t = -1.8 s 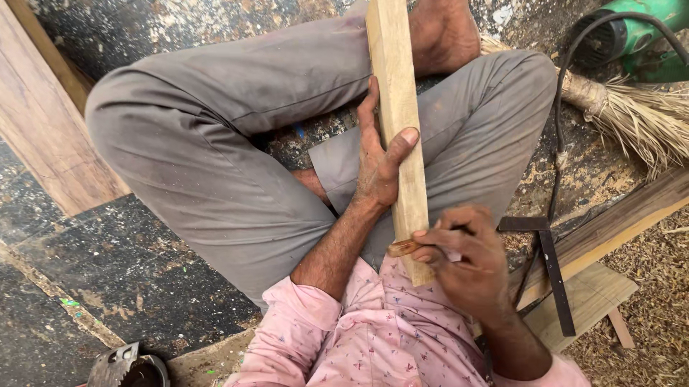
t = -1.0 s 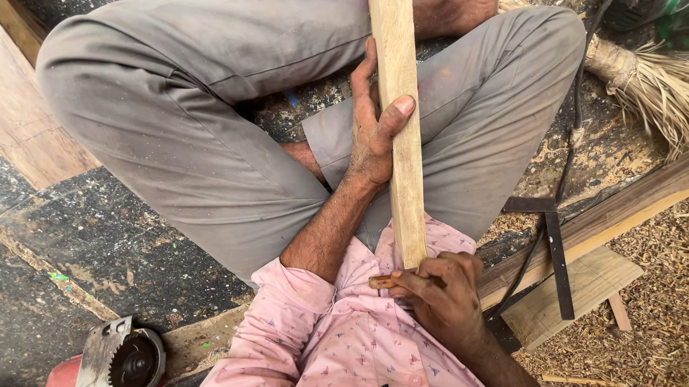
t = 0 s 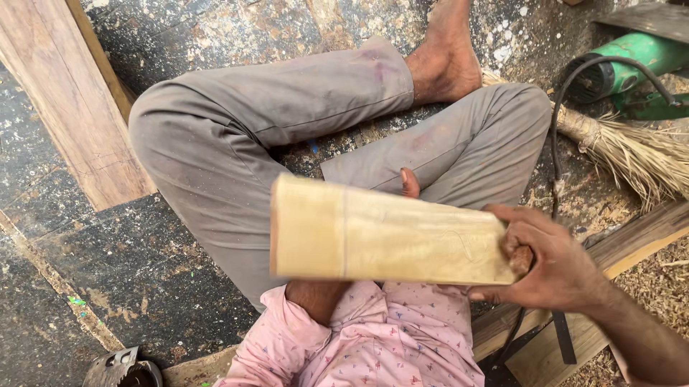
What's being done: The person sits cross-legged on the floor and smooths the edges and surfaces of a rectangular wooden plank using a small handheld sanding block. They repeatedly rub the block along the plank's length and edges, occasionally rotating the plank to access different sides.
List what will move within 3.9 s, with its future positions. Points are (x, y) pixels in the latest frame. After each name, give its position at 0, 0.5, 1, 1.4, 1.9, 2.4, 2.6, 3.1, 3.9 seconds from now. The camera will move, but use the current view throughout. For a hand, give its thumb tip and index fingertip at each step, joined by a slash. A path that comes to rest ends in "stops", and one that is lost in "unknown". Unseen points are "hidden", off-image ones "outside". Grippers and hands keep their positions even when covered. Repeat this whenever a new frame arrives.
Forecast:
pale yellow wooden plank: (388, 234) (405, 194) (406, 188) (400, 182) (404, 186) (408, 191) (410, 177) (412, 164) (411, 179)
small brown wooden hand block: (517, 256) (423, 257) (431, 85) (399, 124) (409, 94) (444, 11) (459, 130) (408, 296) (402, 312)
left hand: (377, 174)/(442, 201) (411, 184)/(391, 143) (410, 186)/(386, 143) (409, 184)/(386, 144) (413, 190)/(389, 146) (411, 186)/(386, 142) (413, 177)/(388, 138) stops
right hand: (483, 289)/(515, 258) (413, 268)/(418, 257) (430, 86)/(423, 76) (391, 127)/(405, 112) (400, 99)/(410, 88) (439, 18)/(442, 17) (457, 134)/(457, 123) (397, 300)/(413, 277) (399, 305)/(402, 288)

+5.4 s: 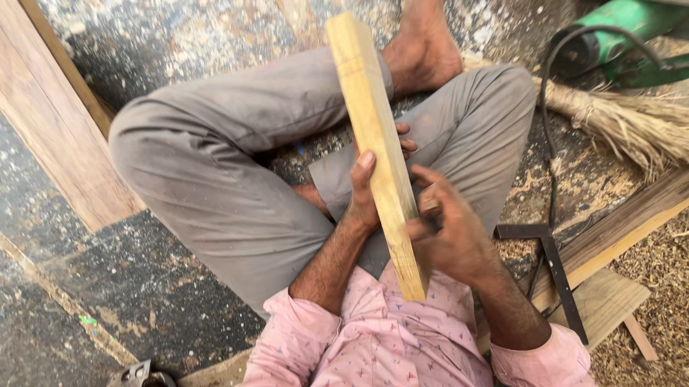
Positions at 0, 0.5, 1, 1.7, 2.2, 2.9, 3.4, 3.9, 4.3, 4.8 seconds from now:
pale yellow wooden plank: (377, 156) outside outside outside stops
small brown wooden hand block: (428, 210) (617, 26) (536, 105) (454, 184) (447, 188) (385, 144) (378, 89) (376, 76) (380, 78) (381, 151)
brown plank with pale edges: (56, 118) (56, 118) (43, 131) (315, 207) (368, 195) (392, 199) (390, 195) (390, 192) (392, 195) (391, 198)
left hand: (367, 154)/(390, 120) (184, 177)/(121, 144) (129, 150)/(2, 152) (309, 223)/(289, 166) (377, 213)/(345, 164) (412, 214)/(371, 150) (411, 210)/(369, 149) (410, 212)/(371, 150) (411, 211)/(372, 152) (409, 215)/(378, 156)
right hand: (401, 233)/(414, 194) (553, 47)/(621, 26) outside (431, 181)/(439, 178) (456, 188)/(439, 157) (376, 155)/(385, 134) (369, 91)/(380, 78) (362, 85)/(376, 72) (366, 85)/(381, 69) (368, 154)/(382, 136)

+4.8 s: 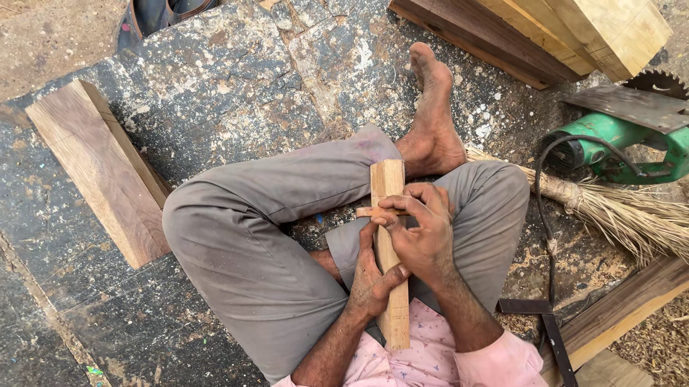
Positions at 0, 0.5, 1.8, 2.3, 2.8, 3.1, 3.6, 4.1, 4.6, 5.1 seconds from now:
small brown wooden hand block: (382, 212) (381, 215) (404, 336) (402, 349) (487, 345) (489, 337) (429, 283) (412, 188) (397, 194) (398, 211)
brown plank with pale edges: (391, 254) (390, 263) (404, 226) (402, 227) (407, 246) (411, 314) (402, 267) stops
left hand: (407, 271)/(380, 214) (404, 264)/(376, 212) (412, 246)/(382, 201) (409, 243)/(383, 203) (384, 233)/(439, 239) (392, 246)/(432, 263) (408, 251)/(393, 221) (411, 251)/(391, 215) (417, 256)/(392, 210) (418, 254)/(394, 210)
right hand: (371, 214)/(384, 199) (379, 209)/(388, 196) (398, 342)/(409, 324) (402, 358)/(406, 346) (459, 337)/(481, 307) (469, 345)/(491, 307) (420, 294)/(430, 265) (413, 193)/(413, 181) (391, 192)/(402, 181) (391, 212)/(403, 201)

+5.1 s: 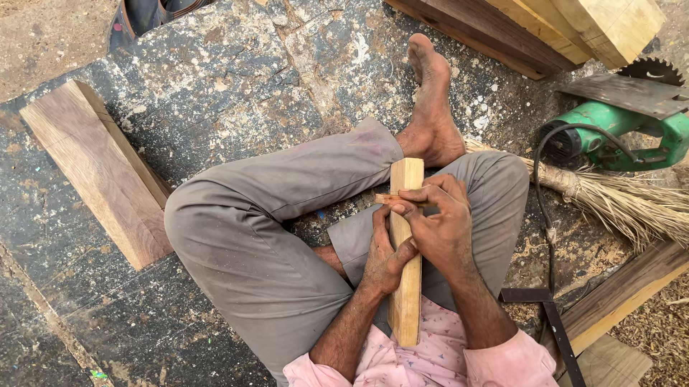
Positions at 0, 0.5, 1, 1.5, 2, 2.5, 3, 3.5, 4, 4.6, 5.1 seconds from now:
small brown wooden hand block: (398, 200) (397, 200) (435, 165) (397, 332) (397, 341) (400, 359) (461, 267) hidden hidden (440, 258) (463, 237)
brown plank with pale edges: (406, 253) (409, 254) (406, 254) (404, 232) (405, 236) (404, 236) (406, 239) outside (643, 57) stops
two-tone tan and brown plank: (97, 175) (97, 175) (97, 175) (97, 175) (97, 175) (97, 175) (97, 175) (95, 190) (57, 230) (392, 257) (389, 280)
left hand: (419, 242)/(393, 200) (414, 242)/(393, 203) (411, 237)/(386, 199) (410, 234)/(385, 197) (410, 230)/(387, 193) (405, 228)/(387, 196) (400, 239)/(405, 196) (166, 216)/(52, 211) (144, 293)/(24, 261) (395, 294)/(363, 240) (377, 275)/(375, 232)
right hand: (391, 201)/(403, 190) (392, 203)/(405, 192) (426, 169)/(434, 161) (401, 344)/(409, 328) (391, 332)/(399, 316) (402, 378)/(414, 365) (415, 297)/(444, 268) (557, 27)/(595, 6) (489, 162)/(519, 167) (409, 269)/(426, 270) (442, 239)/(448, 241)

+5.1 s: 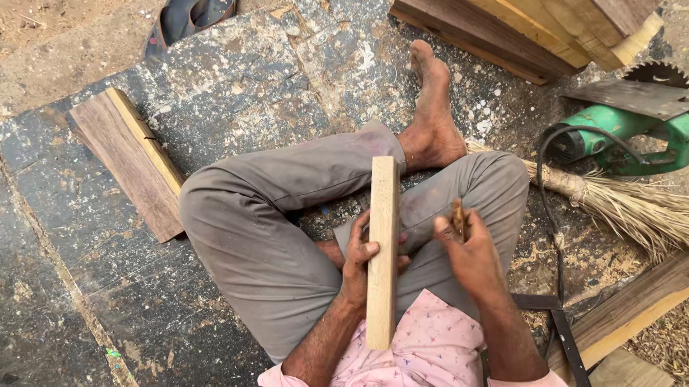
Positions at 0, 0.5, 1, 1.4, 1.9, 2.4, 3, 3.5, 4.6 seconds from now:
small brown wooden hand block: (459, 218) (452, 227) (387, 190) (382, 162) (385, 155) (383, 155) (403, 151) (448, 245) (401, 182)
two-tone tan and brown plank: (382, 253) (376, 238) (398, 245) (396, 242) (399, 236) (397, 240) (403, 245) (388, 269) (352, 151)
left hand: (371, 248)/(374, 213) (359, 225)/(401, 211) (407, 245)/(383, 199) (402, 242)/(383, 198) (405, 240)/(384, 197) (401, 240)/(384, 196) (409, 250)/(390, 200) (385, 266)/(380, 207) (353, 192)/(375, 178)
right hand: (437, 219)/(446, 224) (466, 210)/(444, 202) (384, 196)/(387, 180) (379, 162)/(384, 149) (381, 164)/(389, 151) (382, 160)/(384, 150) (395, 155)/(405, 144) (473, 228)/(434, 236) (374, 188)/(387, 192)

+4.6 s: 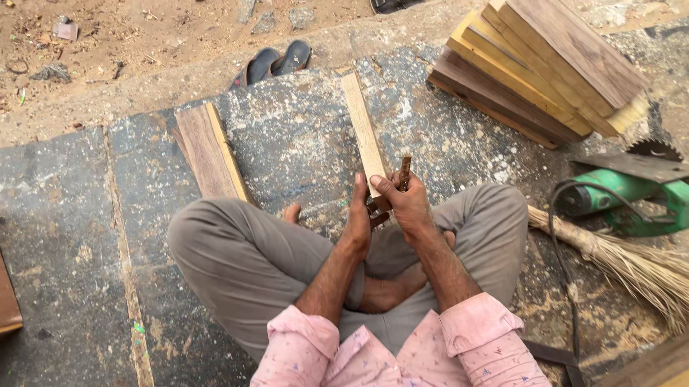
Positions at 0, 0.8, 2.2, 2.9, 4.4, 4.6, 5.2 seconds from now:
small brown wooden hand block: (405, 175) (416, 130) (354, 125) (350, 98) (401, 148) (406, 146) (399, 117)
two-tone tan and brown plank: (365, 138) (362, 81) (367, 81) (365, 91) (316, 113) (315, 109) (367, 135)
left hand: (359, 177)/(382, 174) (364, 135)/(366, 137) (373, 134)/(352, 113) (367, 135)/(349, 114) (313, 92)/(291, 72) (318, 87)/(277, 62) (375, 150)/(354, 111)
right hand: (379, 176)/(391, 184) (433, 116)/(411, 127) (351, 131)/(356, 117) (346, 101)/(351, 92) (407, 143)/(399, 144) (414, 137)/(403, 141) (401, 119)/(403, 118)

